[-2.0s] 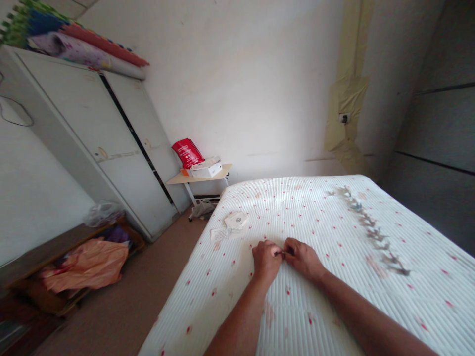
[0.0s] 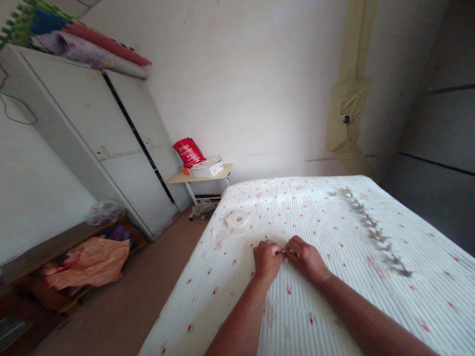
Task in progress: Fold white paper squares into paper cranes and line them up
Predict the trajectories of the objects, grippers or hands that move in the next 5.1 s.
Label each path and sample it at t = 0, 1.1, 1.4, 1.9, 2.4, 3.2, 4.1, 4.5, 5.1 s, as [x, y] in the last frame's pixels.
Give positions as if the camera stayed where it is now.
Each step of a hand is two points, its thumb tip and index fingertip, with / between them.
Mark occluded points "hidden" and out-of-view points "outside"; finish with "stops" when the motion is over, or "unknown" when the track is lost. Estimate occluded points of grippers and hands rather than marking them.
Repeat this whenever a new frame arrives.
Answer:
left hand: [282, 254]/[284, 254] [280, 254]/[284, 250] [280, 252]/[284, 252] [278, 252]/[284, 251] [279, 251]/[283, 250] [280, 251]/[283, 252] [277, 248]/[281, 247] stops
right hand: [287, 249]/[286, 254] [299, 252]/[289, 245] [302, 250]/[290, 243] [301, 250]/[289, 247] [297, 247]/[288, 246] [292, 246]/[291, 253] [291, 248]/[292, 255] [285, 253]/[288, 263] [285, 252]/[283, 258]

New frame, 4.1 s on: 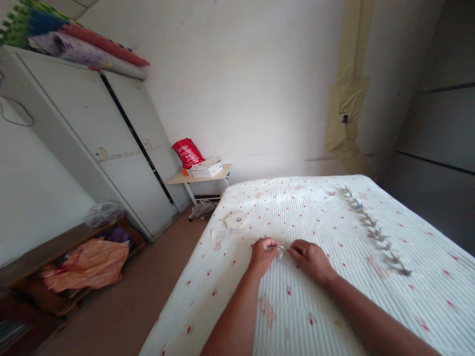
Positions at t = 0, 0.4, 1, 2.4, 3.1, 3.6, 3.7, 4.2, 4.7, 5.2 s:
left hand: [276, 249]/[280, 247] [277, 246]/[279, 245] [278, 247]/[280, 248] [278, 253]/[280, 253] [281, 258]/[282, 258] [280, 258]/[281, 258] [280, 258]/[281, 258] [279, 256]/[280, 256] [280, 256]/[282, 256] [278, 257]/[282, 250]
right hand: [291, 248]/[291, 255] [284, 253]/[287, 263] [285, 252]/[282, 258] [292, 247]/[285, 243] [288, 250]/[283, 253] [288, 250]/[283, 254] [286, 250]/[284, 256] [292, 244]/[286, 243] [291, 255]/[283, 255] [291, 257]/[289, 259]

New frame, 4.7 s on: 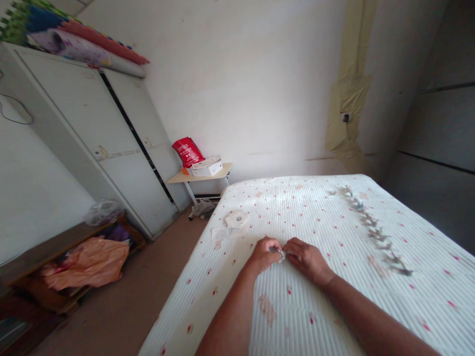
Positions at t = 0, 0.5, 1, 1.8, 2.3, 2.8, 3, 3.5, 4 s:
left hand: [280, 256]/[283, 255] [278, 256]/[282, 249] [272, 261]/[279, 261] [255, 259]/[261, 255] [275, 267]/[274, 255] [284, 266]/[282, 253] [285, 265]/[283, 255] [285, 262]/[283, 257] [288, 262]/[283, 256]
right hand: [291, 254]/[283, 255] [292, 256]/[289, 258] [293, 257]/[288, 262] [308, 248]/[308, 251] [318, 294]/[318, 305] [317, 294]/[318, 306] [317, 294]/[318, 306] [318, 296]/[319, 307] [297, 258]/[293, 260]

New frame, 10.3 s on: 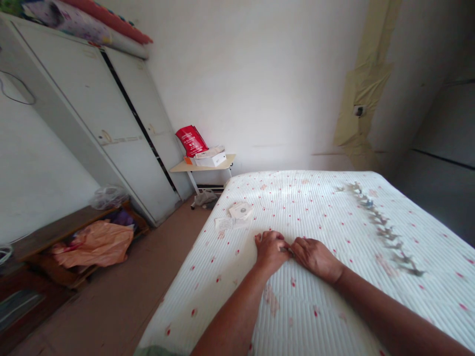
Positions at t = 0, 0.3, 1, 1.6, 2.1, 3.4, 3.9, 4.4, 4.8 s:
right hand: [293, 250]/[295, 255] [301, 251]/[299, 251] [294, 250]/[297, 256] [293, 248]/[296, 253] [299, 250]/[301, 257] [297, 251]/[300, 257] [296, 250]/[299, 257] [296, 254]/[306, 259] [313, 260]/[320, 271]

